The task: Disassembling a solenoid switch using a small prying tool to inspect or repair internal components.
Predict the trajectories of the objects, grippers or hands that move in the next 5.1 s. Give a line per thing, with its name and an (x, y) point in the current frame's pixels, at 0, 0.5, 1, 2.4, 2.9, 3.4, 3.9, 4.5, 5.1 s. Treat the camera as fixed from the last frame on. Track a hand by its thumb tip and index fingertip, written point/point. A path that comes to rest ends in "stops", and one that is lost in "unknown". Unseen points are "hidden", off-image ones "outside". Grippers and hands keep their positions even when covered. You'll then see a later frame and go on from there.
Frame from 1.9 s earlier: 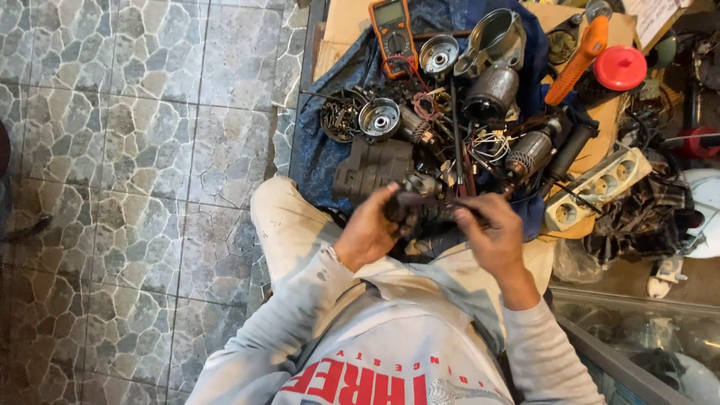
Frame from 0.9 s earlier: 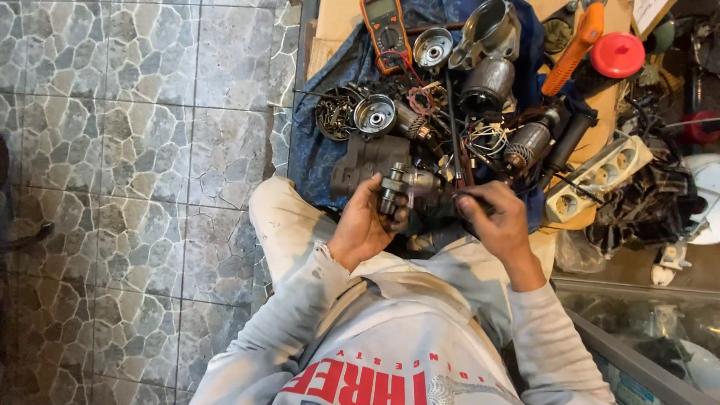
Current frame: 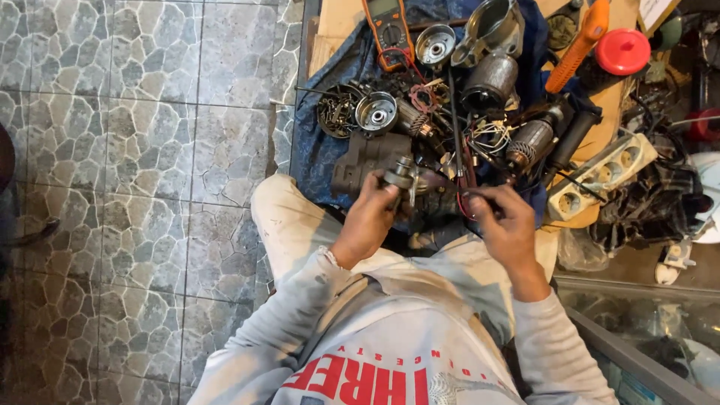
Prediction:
metal starter drive pinion gear: (399, 180) (396, 184) (404, 193) (406, 197) (402, 195) (400, 196) (396, 198) (387, 194) (389, 196)
thin purple-handled tool: (460, 190) (455, 192) (443, 201) (442, 202) (445, 198) (458, 197) (464, 197) (467, 191) (461, 194)
left hand: (393, 183)/(397, 173) (404, 200)/(389, 177) (414, 211)/(401, 179) (424, 214)/(409, 183) (422, 213)/(399, 179) (415, 211)/(402, 180) (419, 215)/(406, 183) (407, 211)/(388, 178) (412, 213)/(395, 182)
right hand: (473, 200)/(471, 196) (468, 200)/(467, 195) (458, 209)/(457, 202) (457, 208)/(458, 202) (458, 202)/(460, 196) (468, 200)/(468, 195) (469, 201)/(473, 196) (483, 198)/(495, 195) (478, 204)/(487, 202)

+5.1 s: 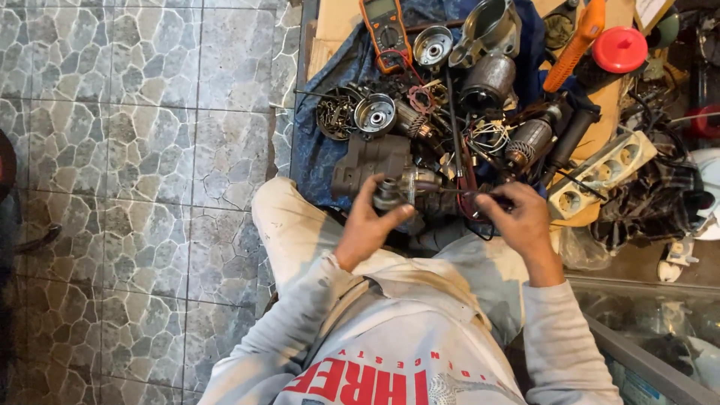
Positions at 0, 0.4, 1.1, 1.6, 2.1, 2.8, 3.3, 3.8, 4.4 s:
metal starter drive pinion gear: (389, 195) (391, 192) (403, 194) (402, 191) (393, 198) (397, 197) (398, 196) (390, 190) (405, 193)
thin purple-handled tool: (461, 192) (455, 189) (437, 203) (443, 197) (451, 195) (439, 204) (452, 192) (463, 184) (433, 199)
left hand: (412, 212)/(395, 181) (410, 208)/(392, 175) (417, 214)/(400, 175) (410, 213)/(397, 172) (388, 202)/(397, 167) (387, 206)/(402, 171) (403, 209)/(397, 176) (407, 206)/(394, 170) (421, 208)/(406, 171)
right hand: (479, 202)/(488, 201) (475, 199)/(488, 195) (453, 207)/(463, 206) (458, 200)/(466, 199) (463, 201)/(473, 202) (447, 204)/(456, 208) (464, 195)/(470, 197) (487, 192)/(494, 197) (451, 201)/(463, 204)

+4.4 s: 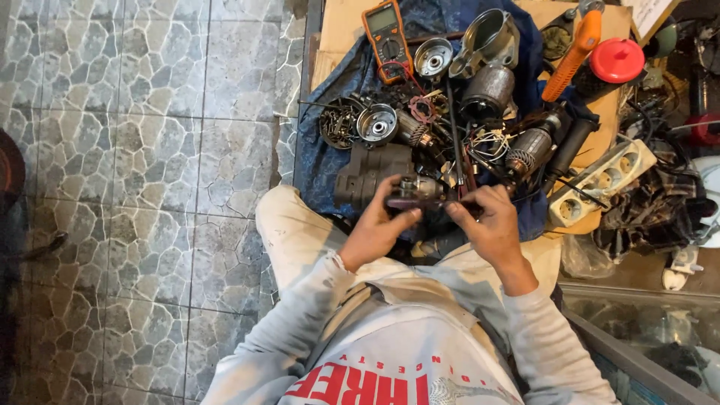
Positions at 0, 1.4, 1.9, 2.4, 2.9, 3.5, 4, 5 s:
metal starter drive pinion gear: (403, 198) (391, 200) (393, 205) (393, 201) (388, 209) (401, 211) (400, 213) (396, 214)
thin purple-handled tool: (431, 204) (450, 192) (460, 192) (462, 191) (462, 194) (435, 210) (436, 208) (458, 195)
left hand: (418, 213)/(403, 176) (403, 212)/(395, 179) (405, 218)/(395, 181) (406, 215)/(392, 176) (404, 223)/(385, 181) (414, 226)/(403, 197) (414, 227)/(400, 190) (398, 225)/(400, 179)
right hand: (448, 206)/(460, 208) (467, 198)/(479, 201) (474, 198)/(487, 201) (480, 196)/(489, 203) (478, 197)/(488, 201) (452, 209)/(468, 203) (454, 206)/(466, 203) (479, 195)/(490, 194)

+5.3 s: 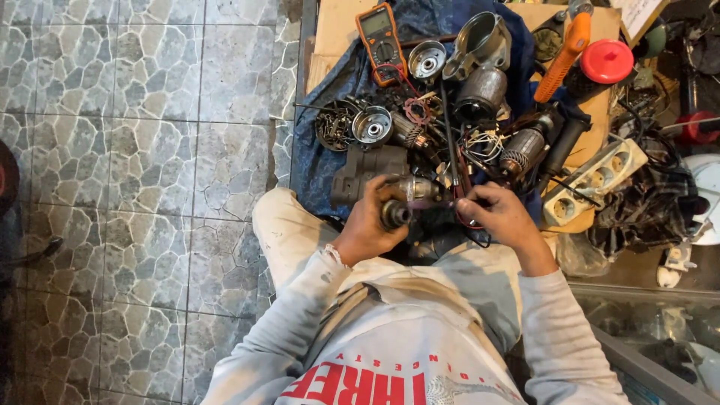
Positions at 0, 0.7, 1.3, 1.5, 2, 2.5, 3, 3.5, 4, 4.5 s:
metal starter drive pinion gear: (395, 213) (391, 209) (395, 210) (396, 206) (402, 199) (397, 202) (395, 201) (396, 199) (403, 195) (403, 203)
thin purple-handled tool: (451, 204) (447, 205) (449, 205) (451, 203) (434, 200) (440, 196) (432, 196) stops
left hand: (402, 221)/(394, 178) (404, 217)/(393, 179) (406, 221)/(392, 182) (407, 223)/(388, 178) (414, 219)/(402, 180) (419, 212)/(398, 189) (418, 211)/(394, 190) (420, 205)/(394, 180) (416, 213)/(409, 185) (425, 220)/(407, 188)
right hand: (458, 206)/(465, 211) (463, 203)/(471, 207) (461, 204)/(472, 203) (465, 203)/(474, 202) (447, 201)/(461, 200) (459, 195)/(472, 194) (449, 194)/(462, 194) (448, 197)/(462, 197) (444, 201)/(459, 203) (445, 200)/(459, 197)

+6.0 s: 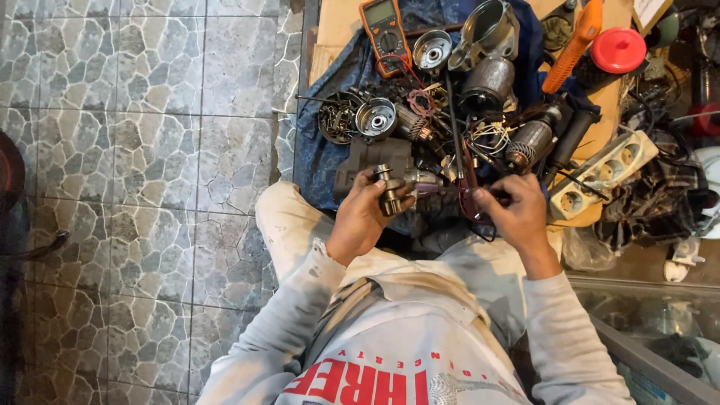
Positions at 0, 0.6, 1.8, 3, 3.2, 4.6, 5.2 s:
metal starter drive pinion gear: (387, 190) (398, 199) (397, 200) (383, 194) (383, 197) (373, 184) (386, 194)
thin purple-handled tool: (459, 190) (430, 196) (430, 202) (454, 191) (424, 197) (457, 186) (419, 201)
left hand: (380, 181)/(381, 173) (388, 186)/(382, 188) (403, 189)/(409, 169) (378, 175)/(384, 177) (386, 180)/(389, 180) (364, 164)/(371, 171) (383, 170)/(391, 175)
right hand: (476, 195)/(491, 197) (447, 197)/(466, 190) (447, 202)/(464, 197) (470, 194)/(485, 193) (445, 198)/(462, 194) (473, 192)/(490, 193) (438, 201)/(453, 201)

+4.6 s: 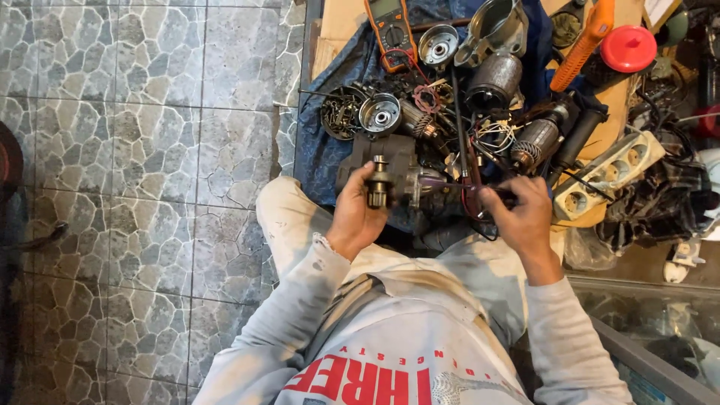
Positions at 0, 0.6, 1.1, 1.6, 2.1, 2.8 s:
metal starter drive pinion gear: (379, 182) (393, 193) (393, 190) (388, 191) (397, 188) (408, 195)
thin purple-handled tool: (464, 187) (425, 201) (442, 192) (453, 190) (467, 191) (473, 179)
left hand: (371, 162)/(378, 169) (391, 169)/(398, 174) (379, 166)/(394, 177) (372, 164)/(389, 175) (385, 174)/(385, 178) (402, 194)/(402, 185)
right hand: (481, 193)/(497, 194) (445, 201)/(460, 202) (460, 194)/(477, 192) (471, 195)/(487, 196) (481, 195)/(487, 198) (490, 190)/(497, 194)

